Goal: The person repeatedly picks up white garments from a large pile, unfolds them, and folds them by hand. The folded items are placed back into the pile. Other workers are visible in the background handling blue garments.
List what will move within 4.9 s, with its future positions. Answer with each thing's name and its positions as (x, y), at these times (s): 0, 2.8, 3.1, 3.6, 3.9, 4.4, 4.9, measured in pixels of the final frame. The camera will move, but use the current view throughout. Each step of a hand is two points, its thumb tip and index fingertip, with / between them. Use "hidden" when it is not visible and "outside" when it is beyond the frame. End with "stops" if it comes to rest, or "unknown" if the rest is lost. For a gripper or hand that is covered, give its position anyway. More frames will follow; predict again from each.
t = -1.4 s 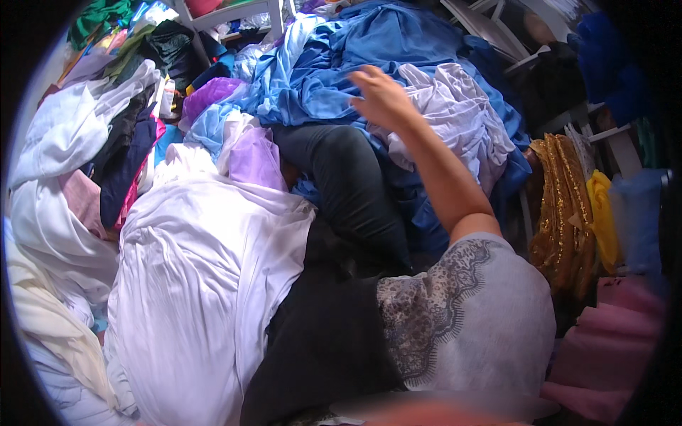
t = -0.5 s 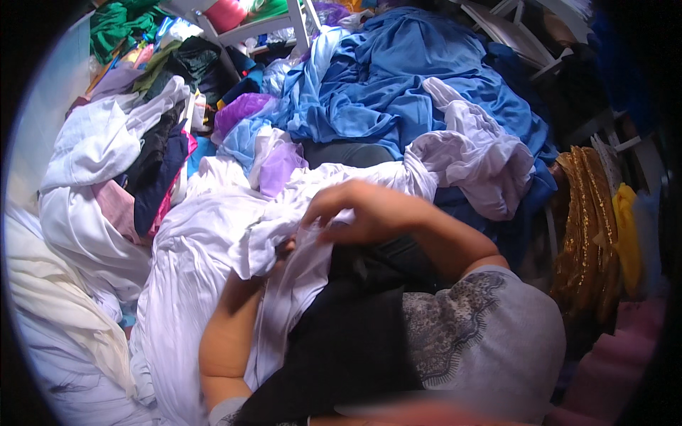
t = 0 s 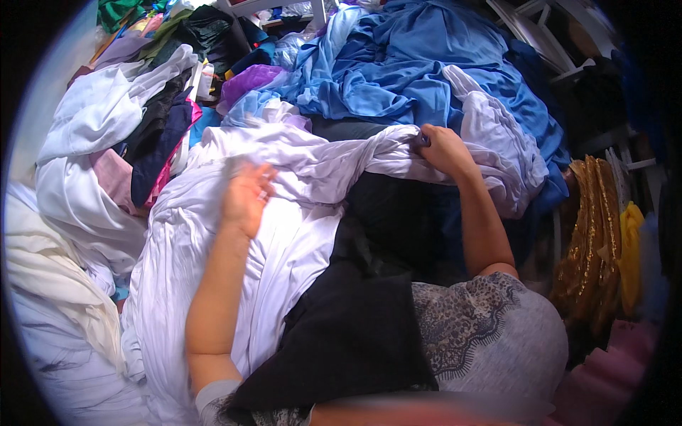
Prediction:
white fabric cover: (384, 152) (123, 164) (226, 268) (234, 287) (239, 272) (203, 266) (114, 284)
right hand: (424, 144)/(422, 129) outside (367, 141)/(356, 131) (365, 161)/(357, 148) (375, 164)/(362, 153) (351, 64)/(339, 62) outside

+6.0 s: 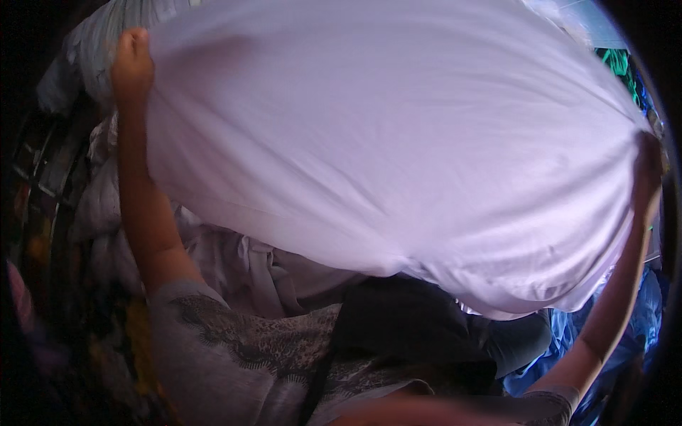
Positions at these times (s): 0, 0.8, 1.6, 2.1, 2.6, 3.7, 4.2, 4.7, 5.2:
white fabric cover: (389, 144) (381, 176) (475, 229) stops
white fabric cover: (567, 382) (567, 382) (567, 382) (575, 403) (554, 319) (534, 283) (572, 268) (599, 299) (576, 274)
left hand: (145, 32)/(142, 33) (236, 81)/(229, 77) (405, 184)/(426, 159) (531, 236)/(542, 225) (540, 250)/(542, 263) (515, 140)/(519, 152) (562, 117)/(571, 138) (586, 184)/(587, 223) (566, 187)/(568, 195)

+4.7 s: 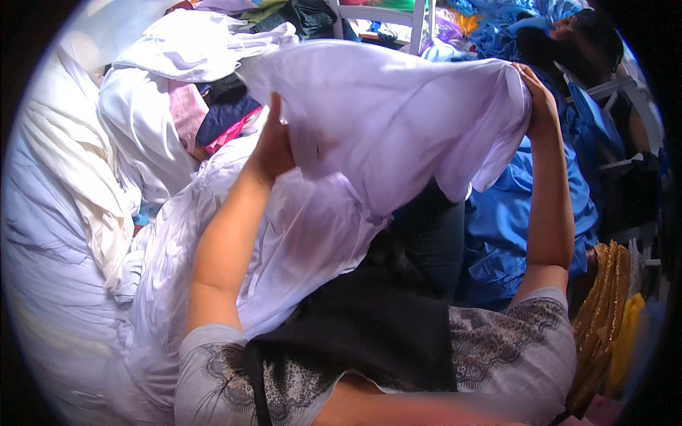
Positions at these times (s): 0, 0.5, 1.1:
white fabric cover: (389, 117) (355, 131) (404, 94)
left hand: (253, 88)/(310, 90) (251, 119)/(272, 107) (256, 37)/(249, 47)
right hand: (515, 66)/(506, 65) (469, 174)/(464, 163) (557, 50)/(536, 38)

